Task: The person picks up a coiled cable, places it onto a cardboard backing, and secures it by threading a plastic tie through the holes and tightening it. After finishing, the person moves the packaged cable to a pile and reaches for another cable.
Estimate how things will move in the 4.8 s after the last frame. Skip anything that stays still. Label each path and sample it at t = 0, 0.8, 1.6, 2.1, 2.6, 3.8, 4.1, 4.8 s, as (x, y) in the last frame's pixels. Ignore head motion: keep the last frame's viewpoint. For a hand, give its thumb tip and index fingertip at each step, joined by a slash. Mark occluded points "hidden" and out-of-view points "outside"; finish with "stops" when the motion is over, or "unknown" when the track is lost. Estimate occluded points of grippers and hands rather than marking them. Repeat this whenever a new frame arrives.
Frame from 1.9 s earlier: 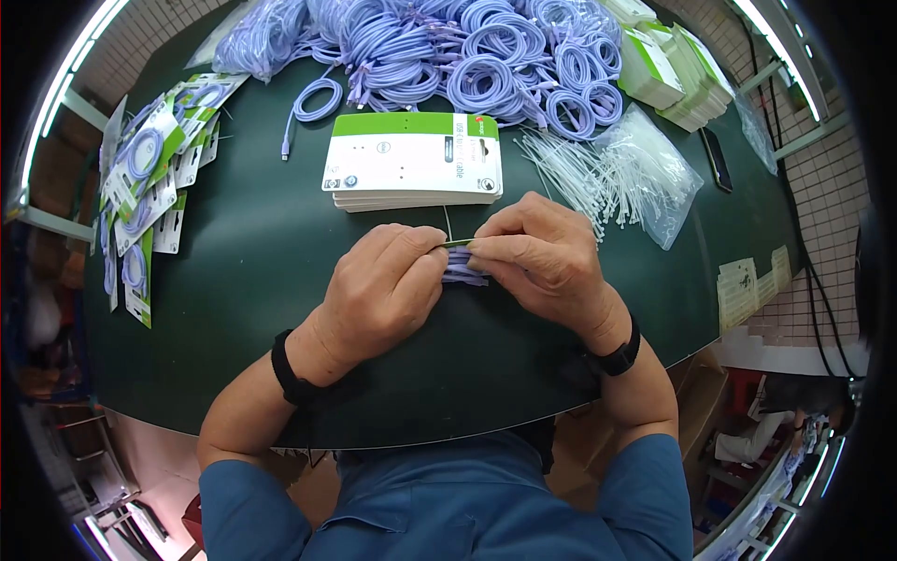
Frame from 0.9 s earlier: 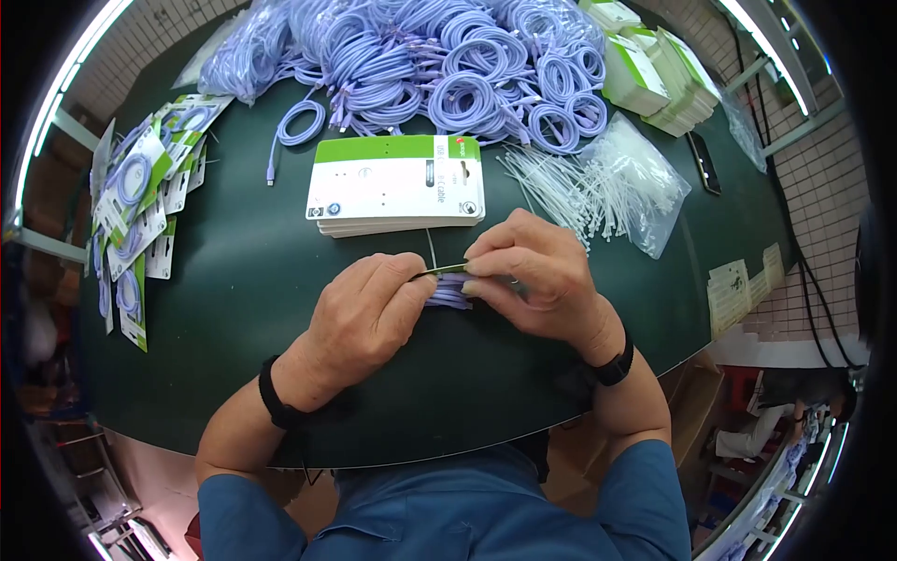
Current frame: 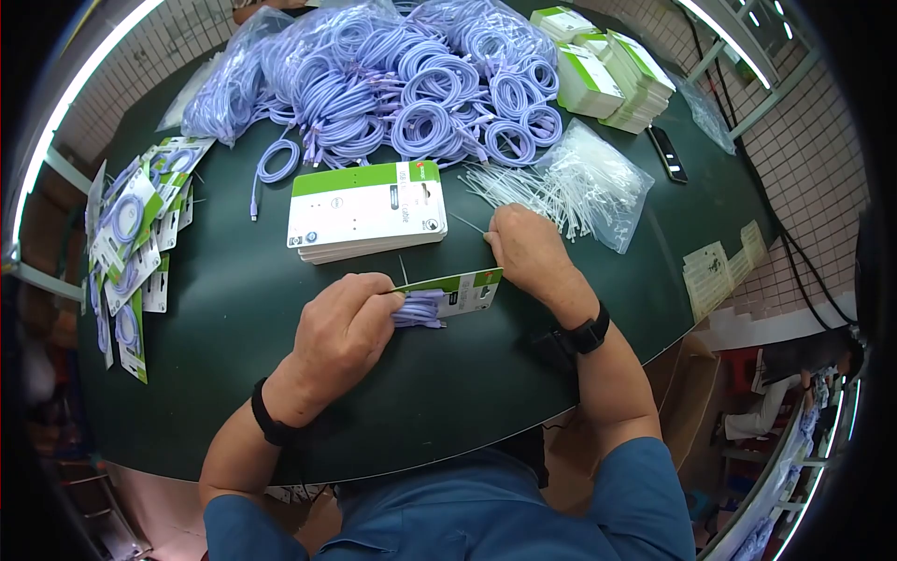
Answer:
green and white card with coiled purple cable: (423, 300) (464, 356) (456, 330) stops
white zip tie: (479, 230) (428, 254) (472, 239) (467, 245) (462, 231) (443, 256) (441, 260) (439, 288)
left hand: (386, 311)/(394, 300) (425, 361)/(435, 355) (417, 332)/(428, 326) (419, 329)/(429, 320) stops
right hand: (490, 237)/(500, 233) (448, 259)/(452, 249) (471, 248)/(472, 251) (465, 247)/(468, 258) (460, 238)/(464, 245) (436, 263)/(438, 264) (433, 269)/(437, 269) (432, 288)/(429, 284)

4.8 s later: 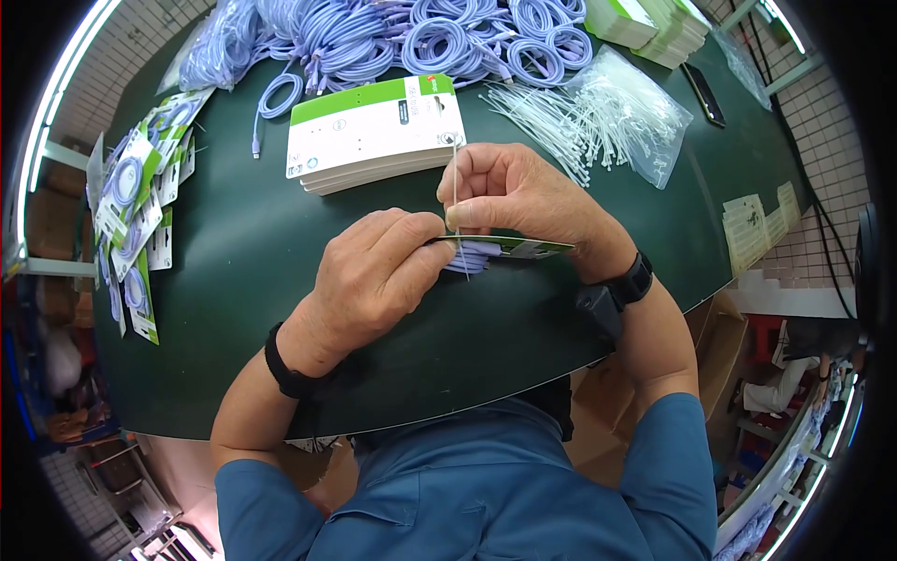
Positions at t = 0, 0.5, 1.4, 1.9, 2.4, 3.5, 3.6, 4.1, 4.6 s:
green and white card with coiled purple cable: (478, 252) (483, 255) (482, 257) (454, 251) (434, 259) (453, 273) (454, 273) (452, 273) (444, 271)
white zip tie: (457, 210) (454, 236) (449, 253) (427, 187) (413, 189) (431, 199) (430, 199) (430, 191) (449, 240)
left hand: (434, 258)/(440, 246) (437, 262)/(448, 257) (435, 259)/(449, 256) (418, 248)/(417, 231) (410, 234)/(411, 217) (420, 250)/(423, 235) (422, 252)/(425, 237) (419, 251)/(422, 237) (421, 244)/(420, 225)
right hand: (448, 211)/(446, 206) (453, 212)/(444, 224) (454, 232)/(449, 231) (482, 170)/(478, 153) (442, 235)/(436, 207) (426, 197)/(438, 192) (426, 196)/(438, 191) (426, 195)/(431, 187) (446, 237)/(420, 229)

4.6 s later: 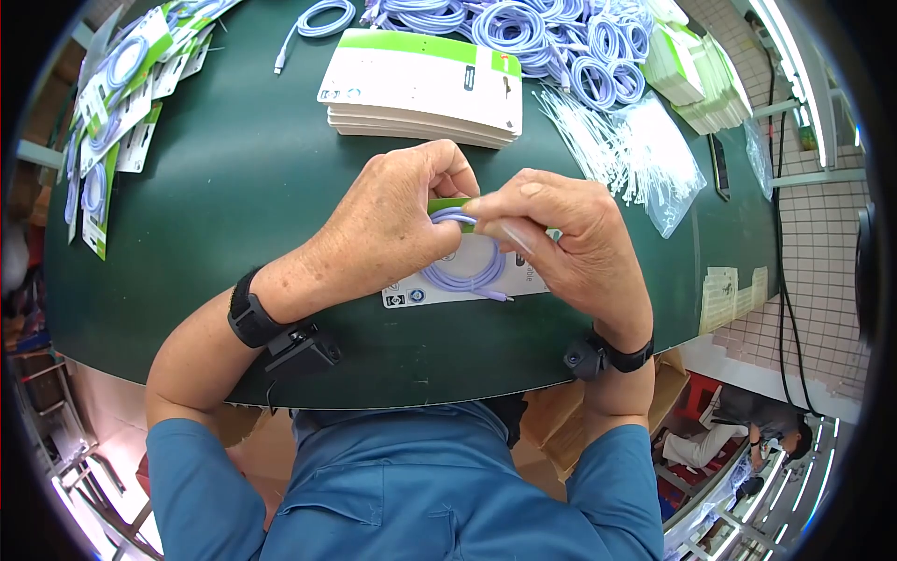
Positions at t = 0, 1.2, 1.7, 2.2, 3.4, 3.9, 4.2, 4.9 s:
green and white card with coiled purple cable: (471, 257) (464, 226) (456, 227) (451, 235) (483, 243) (498, 272) (494, 272) (487, 256)
white zip tie: (498, 227) (480, 213) (473, 209) (462, 206) (473, 205) (481, 243) (478, 215) (472, 202)
left hand: (454, 221)/(459, 200) (426, 199)/(447, 183) (426, 198)/(445, 182) (436, 201)/(447, 186) (431, 216)/(455, 199) (437, 250)/(488, 230) (439, 258)/(501, 240) (447, 239)/(476, 220)
right hand: (493, 223)/(471, 206) (494, 230)/(495, 236) (485, 228)/(491, 235) (474, 217)/(472, 223) (537, 200)/(498, 186) (493, 211)/(509, 201) (497, 204)/(508, 202) (496, 199)/(501, 198)

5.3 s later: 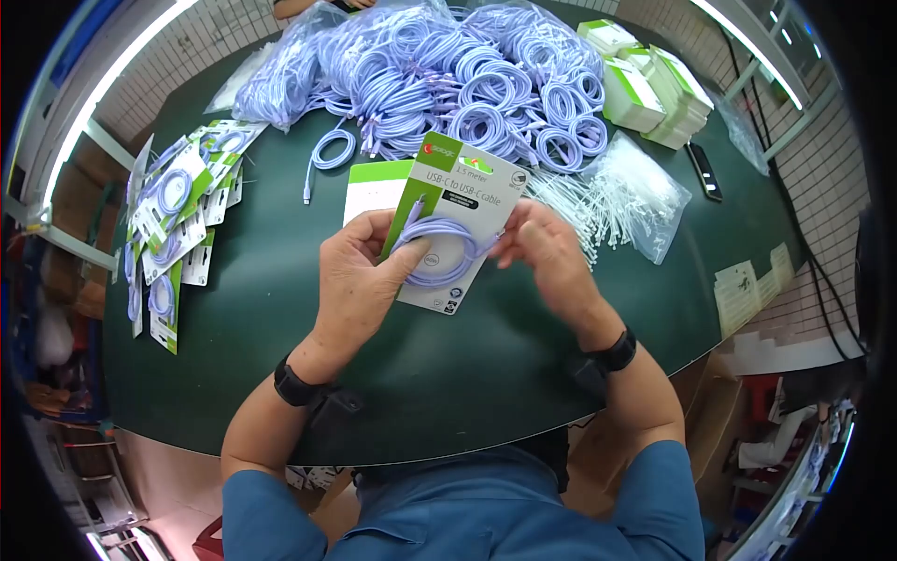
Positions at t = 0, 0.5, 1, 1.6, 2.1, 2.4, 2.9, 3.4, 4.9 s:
green and white card with coiled purple cable: (451, 227) (472, 252) (473, 253) (465, 267) (474, 242) (467, 295) (467, 265) (454, 284) (477, 301)
white zip tie: (418, 231) (436, 253) hidden hidden hidden hidden hidden hidden hidden
left hand: (422, 244)/(418, 219) (433, 256)/(444, 246) (442, 259)/(449, 246) (443, 260)/(454, 252) (445, 286)/(439, 230) (458, 297)/(447, 214) (457, 280)/(444, 230) (446, 275)/(428, 243) (456, 296)/(483, 286)
right hand: (512, 222)/(490, 223) (489, 262)/(469, 248) (491, 249)/(472, 252) (471, 269)/(463, 265) (545, 203)/(556, 162) (482, 303)/(481, 237) (483, 276)/(482, 241) (469, 295)/(460, 254) (554, 213)/(555, 210)

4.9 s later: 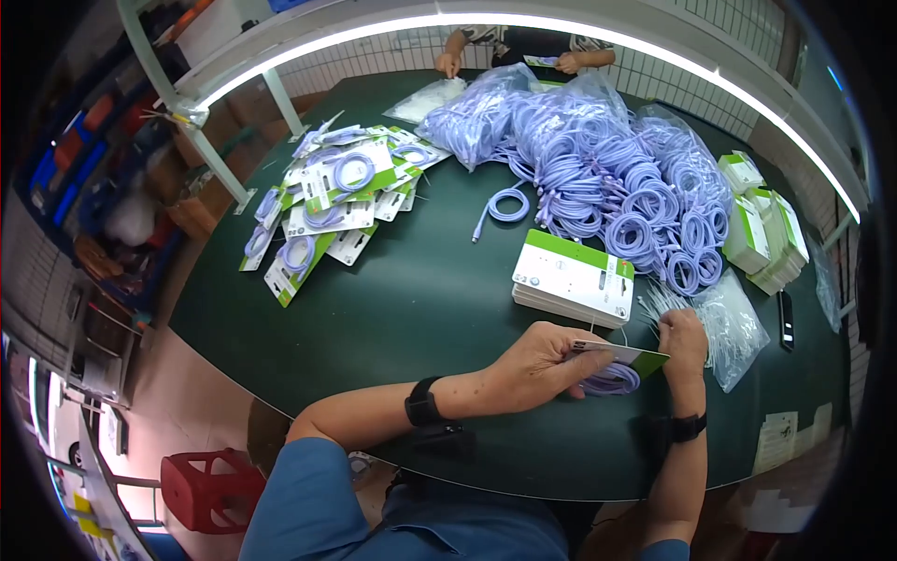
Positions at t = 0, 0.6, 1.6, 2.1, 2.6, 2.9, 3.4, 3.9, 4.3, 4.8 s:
green and white card with coiled purple cable: (614, 369) (626, 359) (602, 320) (591, 303) (589, 299) (590, 306) (589, 313) (588, 315) (594, 346) (619, 419)
white zip tie: hidden (681, 310) (664, 332) (651, 342) (672, 324) (666, 339) (650, 399) (637, 391) (635, 399) (651, 394)
left hand: (605, 360)/(619, 361) (603, 380)/(627, 353) (594, 355)/(611, 330) (587, 337)/(601, 314) (583, 336)/(596, 320) (584, 341)/(588, 330) (585, 351)/(584, 341) (585, 357)/(584, 346) (591, 390)/(598, 379) (613, 415)/(612, 407)
right hand: (664, 325)/(666, 323) (684, 308)/(684, 310) (668, 315)/(664, 309) (653, 329)/(646, 319) (662, 331)/(658, 330) (666, 339)/(663, 336) (630, 372)/(641, 368) (617, 369)/(623, 362) (616, 392)/(618, 385) (625, 413)/(624, 405)

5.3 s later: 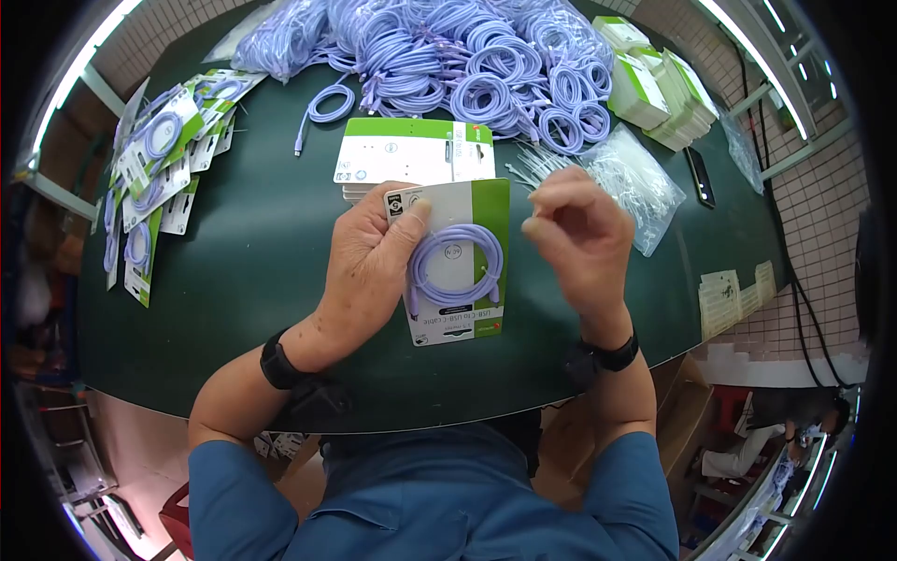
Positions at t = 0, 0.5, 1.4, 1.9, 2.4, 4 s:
green and white card with coiled purple cable: (453, 262) (446, 266) (441, 243) (437, 243) (438, 245) hidden
white zip tie: (448, 250) (445, 251) (450, 252) (447, 254) (443, 274) (461, 250)
left hand: (426, 204)/(443, 197) (422, 206)/(438, 193) (434, 224)/(426, 187) stops
right hand: (520, 224)/(525, 203) (463, 251)/(450, 246) (446, 279)/(461, 277) (442, 301)/(465, 299) (437, 295)/(452, 294) (473, 255)/(467, 249)

